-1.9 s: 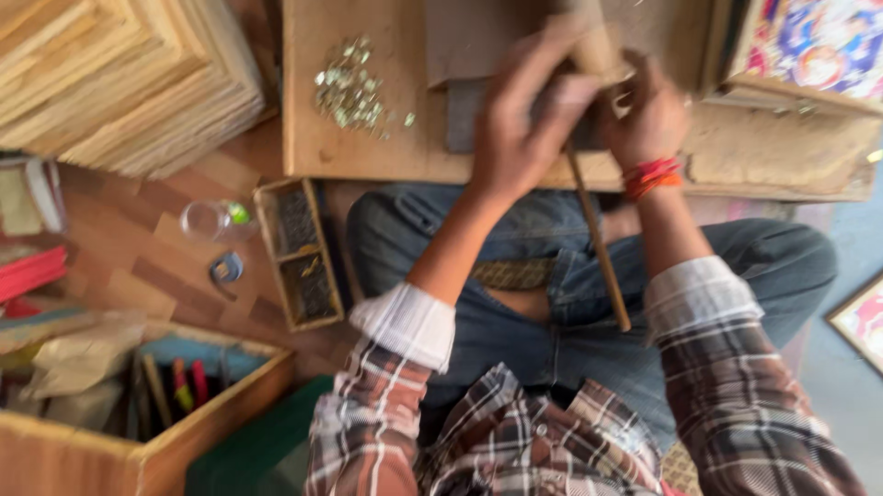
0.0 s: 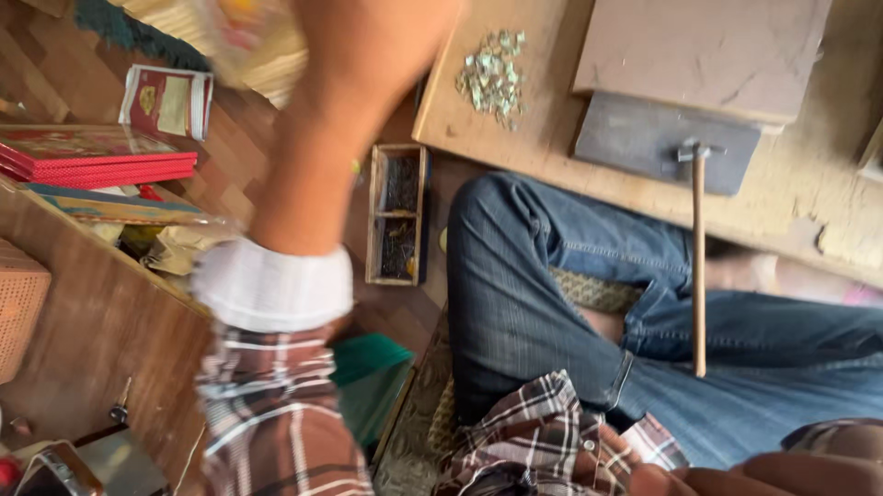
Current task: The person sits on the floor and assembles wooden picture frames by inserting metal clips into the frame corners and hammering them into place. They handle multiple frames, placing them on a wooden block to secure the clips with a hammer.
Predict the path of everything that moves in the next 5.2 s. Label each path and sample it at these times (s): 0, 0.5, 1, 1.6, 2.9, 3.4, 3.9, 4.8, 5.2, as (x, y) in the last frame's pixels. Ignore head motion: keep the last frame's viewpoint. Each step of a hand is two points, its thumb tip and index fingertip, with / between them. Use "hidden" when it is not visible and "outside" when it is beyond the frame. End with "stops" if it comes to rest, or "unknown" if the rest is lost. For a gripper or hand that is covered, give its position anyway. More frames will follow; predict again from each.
hammer with wooden handle: (700, 248) (700, 248) (700, 248) (700, 248) (700, 248) (700, 248) (700, 248) (700, 248) (779, 194)
wooden frame with blue Lakshmi picture: hidden (535, 85) (608, 99) (624, 127) (625, 99) (610, 99) (638, 97) (684, 92) (670, 97)
small metal hanger clip: hidden hidden (684, 51) (643, 61) (656, 26) (656, 26) (656, 26) (656, 26) (728, 130)
right hand: (635, 413)/(638, 389) (849, 300)/(826, 302) (703, 52)/(695, 39) (682, 54)/(686, 34) (678, 110)/outside (682, 67)/(672, 43) unknown

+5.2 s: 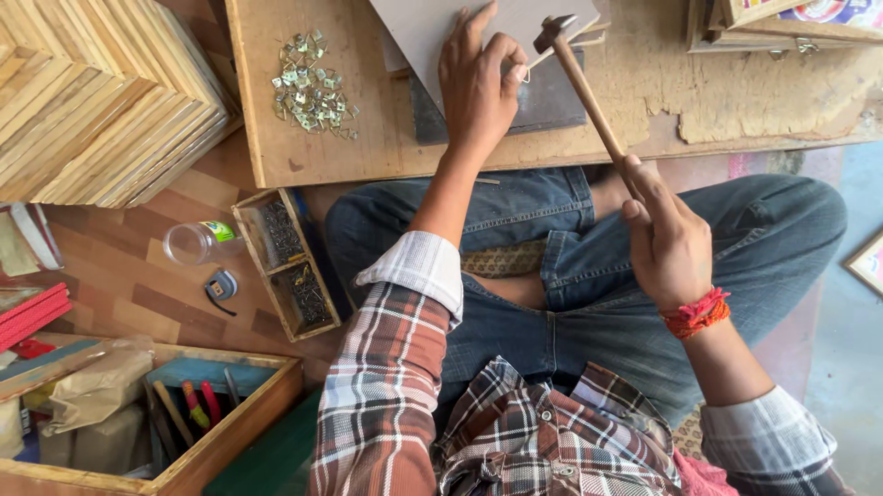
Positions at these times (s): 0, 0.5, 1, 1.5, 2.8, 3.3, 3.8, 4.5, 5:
hammer with wooden handle: (599, 121) (581, 123) (630, 128) (582, 170) (577, 204) stops
wooden frame with blue Lakshmi picture: (490, 34) (482, 29) (475, 42) (484, 28) outside stops
wooden frame with red deities picture: hidden hidden hidden hidden hidden hidden outside (311, 125) (371, 114)
small metal hanger clip: hidden hidden hidden hidden hidden hidden hidden outside (398, 38)
left hand: (521, 65)/(512, 62) (519, 63)/(509, 58) (499, 70)/(498, 8) (499, 75)/(482, 14) (79, 32)/outside unknown
right hand: (630, 203)/(635, 162) (620, 199)/(617, 163) (638, 199)/(633, 162) (606, 236)/(605, 196) (681, 36)/(704, 32) outside (400, 82)/(377, 70) outside (397, 42)/(394, 27)

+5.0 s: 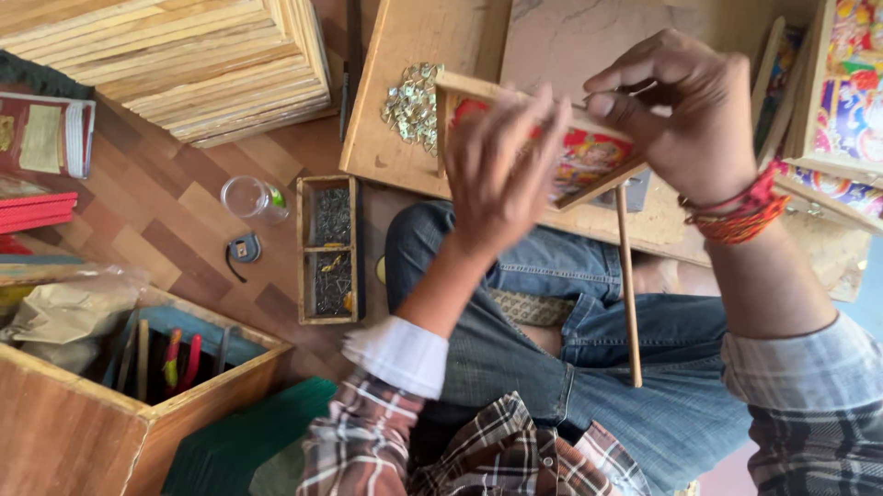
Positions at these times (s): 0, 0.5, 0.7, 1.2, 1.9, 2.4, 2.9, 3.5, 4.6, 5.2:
hammer with wooden handle: (628, 276) (628, 276) (628, 276) (628, 276) (628, 276) (628, 276) (628, 276) (628, 276) (644, 217) (652, 217)
wooden frame with red deities picture: (545, 145) (545, 150) (538, 155) (538, 159) (526, 140) (535, 148) (598, 94) (585, 120) (592, 126) (591, 126)
small metal hanger clip: (585, 101) (576, 98) hidden hidden hidden (603, 160) stops
left hand: (552, 139)/(559, 107) (544, 115)/(546, 98) (542, 118)/(547, 98) (533, 91)/(541, 71) (344, 224)/(335, 208) (341, 211)/(341, 207) (327, 186)/(325, 184) (581, 154)/(577, 147) (555, 157)/(581, 123) (560, 154)/(587, 112)
right hand: (593, 103)/(597, 92) (585, 82)/(608, 42) (578, 90)/(577, 66) (572, 127)/(539, 53) (615, 110)/(579, 85) (618, 110)/(614, 53) (631, 144)/(630, 126) (605, 279)/(648, 238) (637, 276)/(639, 247) (628, 283)/(637, 253)

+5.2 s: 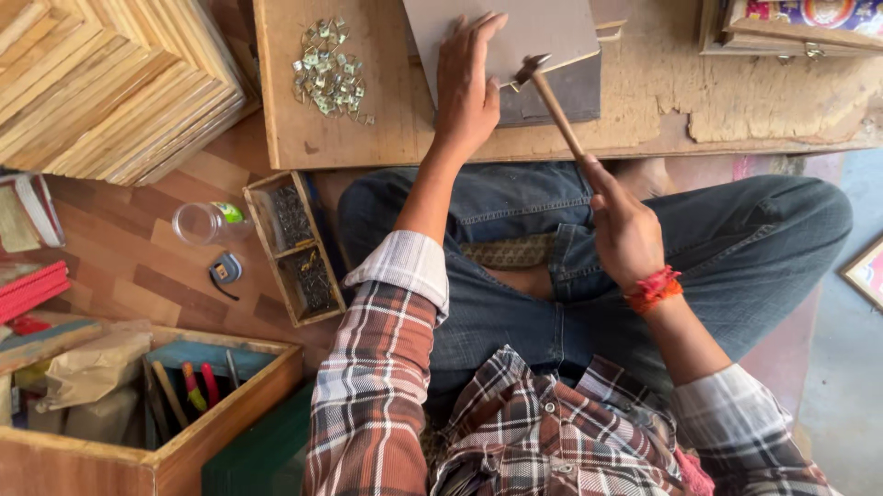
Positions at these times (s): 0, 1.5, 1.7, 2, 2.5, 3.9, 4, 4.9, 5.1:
hammer with wooden handle: (568, 135) (579, 198) stops
wooden frame with red deities picture: (504, 34) hidden hidden hidden outside stops
wooden frame with green deity picture: hidden hidden outside (135, 86) (420, 82) (429, 102) (424, 109) (438, 108) (407, 96)
small metal hanger clip: hidden hidden hidden hidden outside hidden hidden hidden (529, 80)
right hand: (592, 202)/(591, 168) (618, 42)/(616, 15) (406, 114)/(396, 97) (374, 110)/(368, 95) outside (439, 27)/(445, 15) (434, 65)/(406, 14) (506, 66)/(425, 6) (489, 54)/outside

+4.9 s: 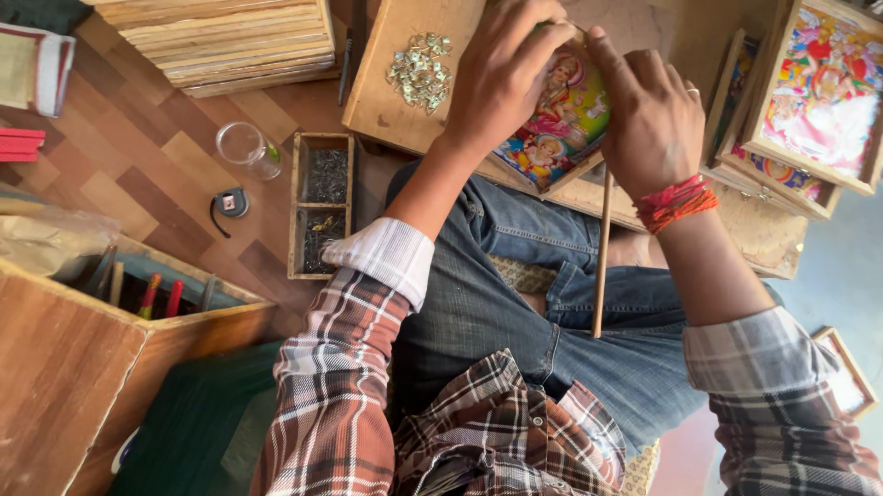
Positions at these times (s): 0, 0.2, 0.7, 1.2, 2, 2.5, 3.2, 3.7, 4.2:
hammer with wooden handle: (603, 241) (603, 241) (603, 241) (603, 241) (603, 241) (649, 184) (714, 175) (642, 164) (623, 209)
wooden frame with green deity picture: (555, 113) (538, 94) (540, 95) (591, 65) (583, 99) (580, 105) (582, 112) (584, 103) (589, 100)
left hand: (546, 51)/(564, 25) (422, 82)/(411, 53) (341, 184)/(335, 170) (340, 176)/(337, 172) (506, 115)/(510, 100) (581, 136)/(581, 129) (571, 131)/(587, 109) (561, 129)/(590, 95) (567, 130)/(582, 89)
right hand: (620, 100)/(598, 32) (616, 85)/(630, 3) (611, 67)/(603, 31) (697, 35)/(711, 4) (620, 168)/(628, 148) (637, 255)/(655, 226) (661, 244)/(679, 219) (630, 245)/(645, 213) (605, 273)/(606, 244)

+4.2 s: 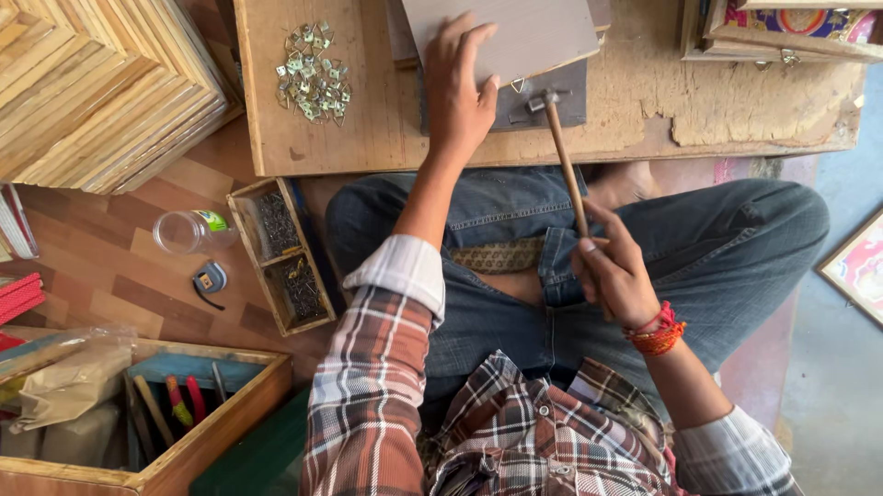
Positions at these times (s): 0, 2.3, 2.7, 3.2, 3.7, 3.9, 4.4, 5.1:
hammer with wooden handle: (570, 179) (554, 211) stops
wooden frame with green deity picture: (504, 34) hidden hidden outside stops
wooden frame with green deity picture: hidden outside (224, 48) (396, 103) (419, 106) (408, 106) (406, 103) (396, 103)
small metal hanger clip: hidden hidden outside (441, 32) (417, 34) (402, 28) hidden hidden
left hand: (496, 76)/(488, 25) (42, 51)/(10, 31) (362, 76)/(325, 70) (487, 118)/(487, 101) (368, 67)/(370, 35) (368, 61)/(368, 33) (373, 52)/(367, 29) (334, 68)/(315, 31)
right hand: (581, 244)/(576, 206) (364, 85)/(360, 79) outside (454, 18)/(442, 19) (440, 9)/(402, 4) (415, 3)/outside (390, 23)/(379, 3) (438, 62)/(394, 9)

